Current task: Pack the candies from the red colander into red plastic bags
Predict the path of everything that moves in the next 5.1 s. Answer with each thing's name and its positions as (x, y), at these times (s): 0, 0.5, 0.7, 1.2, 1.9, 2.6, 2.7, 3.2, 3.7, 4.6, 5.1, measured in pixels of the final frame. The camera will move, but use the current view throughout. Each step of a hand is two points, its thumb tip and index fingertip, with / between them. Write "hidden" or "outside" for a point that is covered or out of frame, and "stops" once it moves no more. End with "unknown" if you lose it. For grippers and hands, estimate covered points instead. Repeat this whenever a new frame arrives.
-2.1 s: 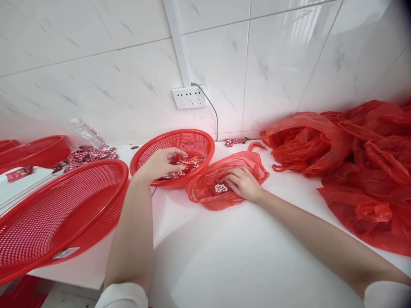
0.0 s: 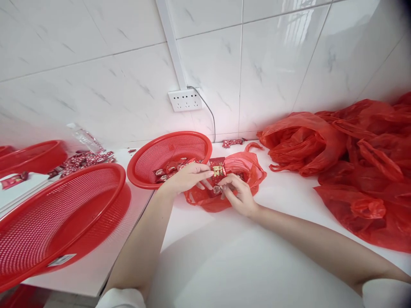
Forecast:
dark red candy with gold print: (218, 169) (214, 183) (214, 182) (216, 188) (221, 176) (224, 173) (228, 181) (227, 184) (227, 184) (227, 184) hidden
left hand: (217, 172)/(216, 181) (208, 181)/(197, 184) (208, 181)/(195, 184) (217, 183)/(212, 184) (215, 179)/(208, 180) (216, 176)/(214, 172) (213, 174)/(212, 169) (197, 188)/(179, 196) (197, 197)/(185, 199) (195, 195)/(185, 198) (196, 167)/(192, 174)
right hand: (225, 187)/(220, 188) (226, 176)/(228, 187) (227, 177)/(226, 186) (223, 180)/(224, 184) (228, 172)/(229, 171) (233, 167)/(233, 166) (230, 170)/(230, 169) (259, 167)/(257, 151) (261, 172)/(264, 172) (227, 182)/(228, 175) (262, 162)/(249, 147)

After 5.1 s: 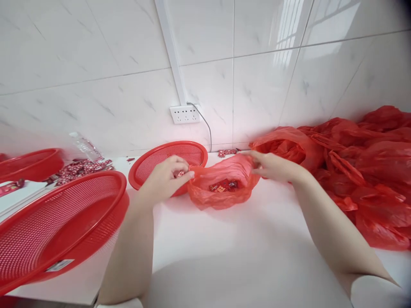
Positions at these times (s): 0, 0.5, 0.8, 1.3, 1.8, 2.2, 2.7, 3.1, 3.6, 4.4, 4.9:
red plastic bag: (222, 184) (240, 185) (237, 207) (228, 191) (214, 181) (220, 186) (229, 189) (229, 184) (227, 184) (228, 186) (230, 181)
left hand: (195, 172)/(191, 178) (215, 152)/(213, 128) (249, 173)/(245, 185) (225, 149)/(231, 163) (222, 169)/(229, 165) (209, 172)/(217, 182) (218, 165)/(228, 163) (219, 162)/(222, 160) (212, 160)/(221, 159) (218, 162)/(215, 165) (209, 152)/(197, 164)
right hand: (252, 169)/(240, 156) (259, 140)/(264, 99) (241, 164)/(228, 163) (239, 158)/(232, 149) (240, 182)/(235, 184) (234, 160)/(224, 151) (231, 167)/(221, 162) (234, 155)/(231, 152) (240, 149)/(237, 147) (243, 142)/(238, 146) (247, 138)/(244, 144)

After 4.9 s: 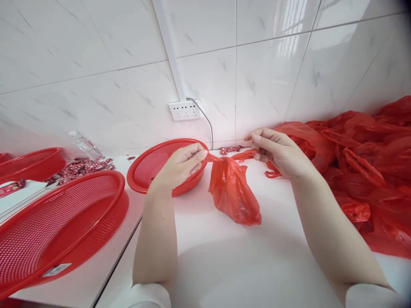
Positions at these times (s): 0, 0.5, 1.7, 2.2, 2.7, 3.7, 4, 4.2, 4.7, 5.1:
red plastic bag: (233, 190) (241, 177) (268, 166) (370, 171) (348, 162) stops
red plastic bag: hidden hidden hidden hidden (284, 161) (233, 190) (216, 191) (221, 189) (232, 181) (230, 187)
crumpled red plastic bag: hidden hidden hidden hidden hidden (272, 179) (258, 159) (278, 170) stops
left hand: (209, 153)/(197, 166) (193, 150)/(182, 161) unknown
right hand: (252, 137)/(248, 142) (294, 114)/(283, 128) (273, 155)/(273, 156) (363, 154)/(376, 154) (288, 151)/(285, 150) (245, 167)/(249, 171) (259, 159)/(257, 160) (235, 179)/(235, 174) (261, 164)/(280, 167) (251, 182)/(248, 180)

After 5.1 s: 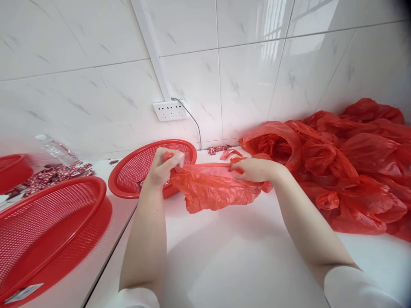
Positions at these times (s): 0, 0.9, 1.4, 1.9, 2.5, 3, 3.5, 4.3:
red plastic bag: (217, 186) (225, 187) (218, 197) (215, 196) (211, 197) (208, 197) (209, 197) (212, 195)
red candy with white emblem: hidden hidden hidden hidden hidden (184, 168) (178, 155) (219, 189)
left hand: (185, 155)/(176, 170) (215, 195)/(210, 190) (212, 202)/(208, 193) (206, 204)/(204, 196) (202, 178)/(200, 178) (182, 177)/(183, 172) (174, 153)/(177, 148) (213, 195)/(211, 185)
right hand: (236, 180)/(235, 178) (238, 181)/(243, 181) (219, 190)/(213, 184) (228, 188)/(222, 184) unknown

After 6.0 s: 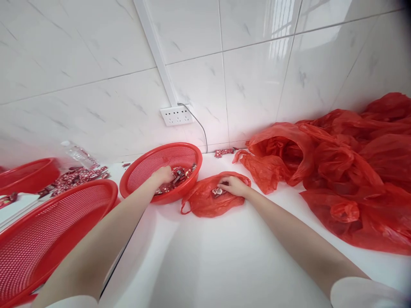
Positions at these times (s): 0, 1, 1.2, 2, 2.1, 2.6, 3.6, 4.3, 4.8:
red and white patterned candy: (172, 178) (217, 182) (214, 185) (220, 186) stops
left hand: (178, 178)/(174, 176) (219, 189)/(216, 178) (219, 186)/(218, 186) (220, 187)/(219, 193) (220, 187)/(219, 191) (221, 190)/(220, 192) (215, 182)/(221, 187) stops
right hand: (218, 186)/(219, 189) (221, 185)/(221, 181) (220, 190)/(224, 186) (221, 185)/(223, 189) (222, 186)/(224, 189) (223, 189)/(222, 190) (224, 186)/(225, 187) stops

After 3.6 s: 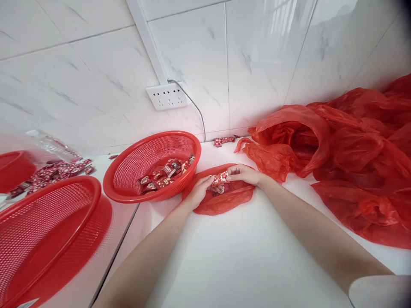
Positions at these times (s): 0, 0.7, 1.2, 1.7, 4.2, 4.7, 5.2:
red and white patterned candy: (220, 178) (222, 179) (222, 179) (223, 179) (228, 188) stops

